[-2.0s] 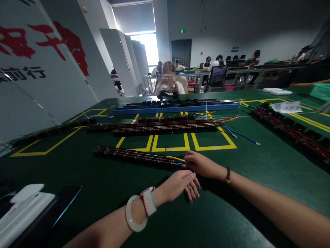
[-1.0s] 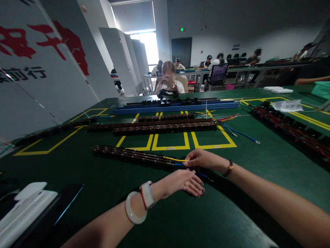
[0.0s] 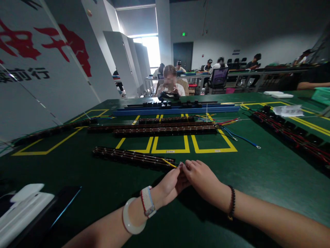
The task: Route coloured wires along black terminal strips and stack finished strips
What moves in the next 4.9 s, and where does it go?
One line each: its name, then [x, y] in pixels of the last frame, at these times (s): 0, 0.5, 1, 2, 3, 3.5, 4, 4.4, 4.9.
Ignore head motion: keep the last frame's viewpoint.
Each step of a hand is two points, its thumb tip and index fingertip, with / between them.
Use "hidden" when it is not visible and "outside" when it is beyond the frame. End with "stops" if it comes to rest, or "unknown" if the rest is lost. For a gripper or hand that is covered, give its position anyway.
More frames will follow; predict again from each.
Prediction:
yellow wire with red-sleeved terminal: [174, 166] [178, 168] [182, 153] [183, 162] [182, 158] [182, 161] stops
green-yellow wire with yellow-sleeved terminal: hidden [194, 176] [196, 177] [198, 176] [196, 175] [197, 175] [198, 168] [174, 153] [160, 155]
left hand: [183, 166]/[188, 167] [183, 164]/[191, 170] [183, 163]/[192, 170] [185, 165]/[191, 168] [184, 163]/[193, 170] [184, 164]/[193, 170] [185, 164]/[194, 170] [188, 168]/[194, 177] [186, 169]/[192, 179]
right hand: [188, 174]/[182, 168] [195, 179]/[197, 174] [195, 155]/[193, 155] [193, 164]/[198, 166] [193, 162]/[188, 159] [196, 161]/[200, 162] [202, 172]/[207, 176] [172, 147]/[173, 144] [157, 149]/[156, 145]

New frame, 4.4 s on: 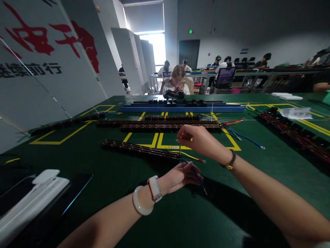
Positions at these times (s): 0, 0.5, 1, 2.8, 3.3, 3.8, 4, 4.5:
blue wire with ring terminal: [196, 176] [193, 175] [193, 176] [177, 181] [177, 181] [177, 181] [177, 181] hidden
green-yellow wire with yellow-sleeved terminal: [180, 148] [166, 149] [166, 149] [166, 149] [166, 149] [166, 149] [166, 149] [206, 160]
right hand: [179, 141]/[180, 139] [165, 142]/[163, 139] [192, 159]/[192, 157] [193, 159]/[193, 157] [194, 159]/[193, 157] [195, 156]/[194, 157] [194, 156]/[193, 158] [194, 154]/[193, 159]

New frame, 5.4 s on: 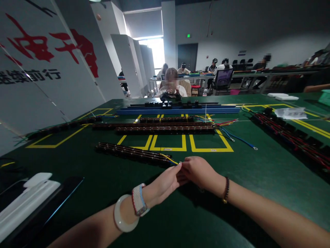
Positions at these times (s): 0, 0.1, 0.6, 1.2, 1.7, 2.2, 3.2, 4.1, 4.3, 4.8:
blue wire with ring terminal: hidden hidden [174, 164] [182, 176] [184, 176] [183, 176] [181, 180] [169, 169] [167, 167] [162, 179]
yellow wire with red-sleeved terminal: [174, 163] [173, 162] [173, 163] [177, 150] [180, 157] [176, 156] [176, 156] [178, 156] stops
green-yellow wire with yellow-sleeved terminal: [186, 167] [185, 168] [181, 170] [187, 176] [189, 179] [188, 164] [154, 151] stops
right hand: [183, 170]/[184, 172] [184, 171]/[182, 169] [188, 174]/[185, 173] [191, 154]/[188, 154] [188, 162]/[192, 162] [195, 176]/[197, 177] [152, 143]/[151, 141] [184, 160]/[181, 158] stops

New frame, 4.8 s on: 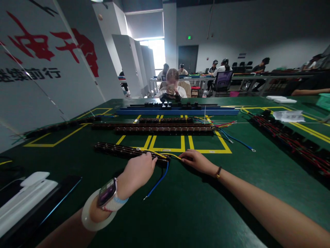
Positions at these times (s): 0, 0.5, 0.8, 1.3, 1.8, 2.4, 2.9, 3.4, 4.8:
blue wire with ring terminal: [161, 179] [161, 179] [161, 179] [163, 182] hidden hidden [181, 176] stops
yellow wire with red-sleeved terminal: [177, 157] [178, 158] [178, 156] [177, 161] [171, 162] [171, 163] [180, 159] [179, 152] [177, 153]
green-yellow wire with yellow-sleeved terminal: [154, 152] [168, 145] [189, 171] [189, 171] [190, 185] [179, 172] [183, 178] [183, 175] [178, 150]
left hand: [158, 159]/[151, 160] [167, 148]/[168, 148] [178, 166]/[178, 168] [177, 172]/[170, 178] [178, 165]/[183, 166] [180, 162]/[186, 164] [178, 161]/[183, 166] [177, 160]/[183, 165] [178, 165]/[184, 167]
right hand: [183, 161]/[179, 159] [182, 162]/[181, 160] [182, 159]/[183, 161] [182, 168]/[184, 172] [181, 172]/[179, 170] [183, 182]/[182, 170] [189, 165]/[190, 166] [190, 153]/[187, 152] [186, 146]/[185, 145]

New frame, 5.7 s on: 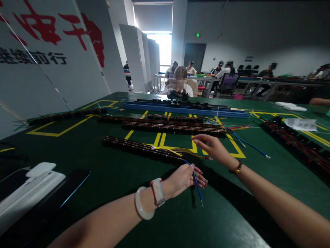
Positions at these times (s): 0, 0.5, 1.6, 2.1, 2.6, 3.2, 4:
blue wire with ring terminal: [195, 180] [181, 180] [175, 178] hidden hidden [196, 184] [203, 185]
yellow wire with red-sleeved terminal: [193, 153] [193, 154] [195, 155] [194, 155] [194, 156] [195, 164] [186, 162]
green-yellow wire with yellow-sleeved terminal: [169, 149] [169, 149] [173, 143] [195, 168] [197, 163] [197, 163] [207, 191]
left hand: [193, 165]/[200, 172] [194, 169]/[191, 181] [177, 147]/[169, 143] [200, 171]/[200, 168] [197, 175]/[188, 174] [196, 169]/[195, 177] [195, 166]/[200, 170]
right hand: [195, 142]/[192, 140] [199, 159]/[196, 158] [199, 159]/[196, 156] [199, 159]/[196, 158] [199, 159]/[195, 160] [196, 169]/[196, 174] [197, 172]/[193, 171]

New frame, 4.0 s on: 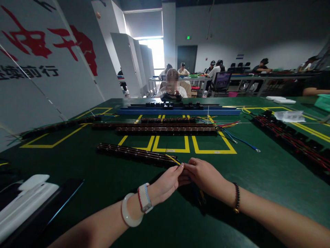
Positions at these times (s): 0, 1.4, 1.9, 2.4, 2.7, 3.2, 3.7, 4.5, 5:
blue wire with ring terminal: [193, 183] [184, 181] [185, 182] [184, 184] [184, 183] [184, 183] [179, 186] [164, 180] [168, 182]
yellow wire with red-sleeved terminal: [177, 162] [183, 159] [183, 159] [183, 159] [183, 159] [183, 159] [180, 157] [182, 157] [183, 157]
green-yellow wire with yellow-sleeved terminal: [199, 189] [189, 185] [190, 167] [174, 152] [151, 152] [160, 154] [160, 154] [160, 154] [164, 147]
left hand: [184, 165]/[190, 169] [184, 167]/[188, 169] [184, 167]/[188, 171] [185, 170]/[190, 176] [185, 170]/[190, 177] [186, 169]/[189, 176] [184, 167]/[184, 179] [176, 172]/[164, 183] [169, 157]/[159, 150]
right hand: [187, 171]/[185, 171] [192, 162]/[199, 165] [198, 176]/[203, 180] [174, 150]/[174, 149] [150, 154]/[152, 154] [175, 141]/[173, 141] [185, 160]/[183, 159] stops

